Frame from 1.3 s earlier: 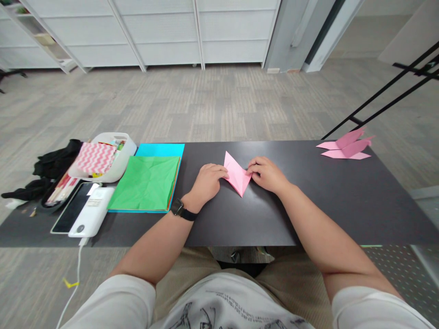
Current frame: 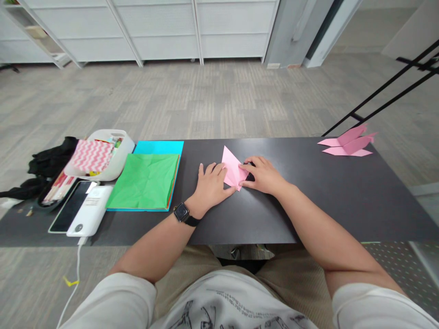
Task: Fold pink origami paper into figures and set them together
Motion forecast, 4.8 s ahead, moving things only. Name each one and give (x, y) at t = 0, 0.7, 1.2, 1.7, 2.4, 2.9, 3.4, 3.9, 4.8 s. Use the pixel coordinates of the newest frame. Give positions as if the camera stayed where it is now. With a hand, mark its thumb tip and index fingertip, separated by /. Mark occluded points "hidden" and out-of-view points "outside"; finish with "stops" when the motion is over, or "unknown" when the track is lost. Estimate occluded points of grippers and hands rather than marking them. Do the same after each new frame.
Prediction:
pink folded origami paper: (234, 170) (232, 167) (233, 167) (234, 167) (235, 175) (234, 179) (238, 182) (239, 193) (244, 192)
left hand: (236, 188)/(231, 172) (233, 185)/(235, 182) (233, 184)/(234, 185) (232, 180)/(232, 182) (232, 182)/(235, 171) (226, 178)/(228, 177) (228, 176)/(227, 180) (233, 177)/(230, 185) (225, 184)/(238, 187)
right hand: (241, 185)/(238, 168) (243, 182)/(238, 177) (243, 177)/(239, 178) (242, 182)/(238, 174) (242, 174)/(235, 172) (240, 175)/(239, 176) (244, 174)/(243, 178) (243, 179)/(238, 184) (246, 178)/(237, 174)

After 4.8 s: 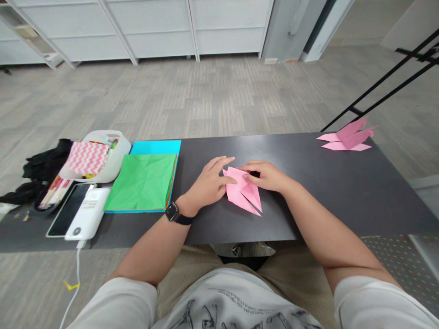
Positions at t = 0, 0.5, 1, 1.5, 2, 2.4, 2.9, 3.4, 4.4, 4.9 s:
pink folded origami paper: (243, 190) (245, 189) (246, 185) (238, 174) (238, 171) (238, 170) (235, 165) (232, 163) stops
left hand: (224, 182)/(237, 185) (226, 185)/(237, 186) (228, 184)/(235, 185) (229, 185)/(230, 183) (228, 181)/(228, 184) (226, 180)/(226, 183) (226, 177)/(225, 179) (225, 177)/(225, 178) (219, 185)/(224, 187) (223, 188)/(221, 190)
right hand: (245, 176)/(235, 172) (247, 179)/(237, 173) (247, 172)/(237, 163) (250, 178)/(250, 180) (254, 166)/(252, 168) (252, 165)/(251, 166) (246, 165)/(247, 159) (241, 168)/(240, 158) stops

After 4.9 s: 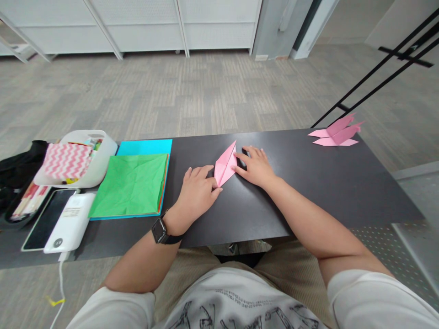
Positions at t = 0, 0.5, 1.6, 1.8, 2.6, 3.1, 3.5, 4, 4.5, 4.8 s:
left hand: (217, 187)/(216, 190) (211, 180)/(225, 176) (211, 181)/(224, 178) (211, 181)/(224, 178) (221, 181)/(223, 179) (219, 179)/(222, 179) (219, 180)/(222, 179) (214, 178)/(223, 176) (222, 184)/(226, 179) (222, 184)/(226, 180)
right hand: (233, 168)/(235, 155) (231, 171)/(232, 162) (223, 178)/(226, 165) (222, 180)/(226, 166) (233, 168)/(234, 159) (224, 179)/(233, 158) (220, 185)/(231, 158) (230, 180)/(227, 177) (238, 173)/(236, 174) (248, 161)/(248, 162)

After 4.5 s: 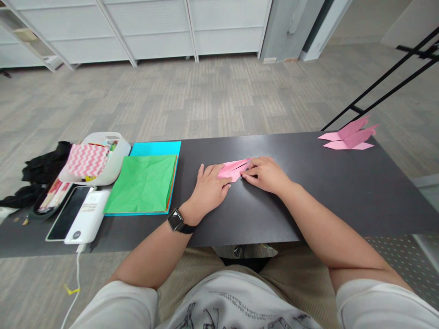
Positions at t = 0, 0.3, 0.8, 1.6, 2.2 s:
pink folded origami paper: (234, 170) (234, 170) (234, 171) (239, 181) (240, 180)
left hand: (228, 186)/(232, 181) (228, 186)/(232, 182) (237, 194)/(241, 182) (236, 188)/(238, 184) (232, 188)/(238, 182)
right hand: (244, 175)/(242, 176) (255, 163)/(254, 165) (241, 174)/(236, 170) (236, 180)/(231, 173) (244, 166)/(240, 164)

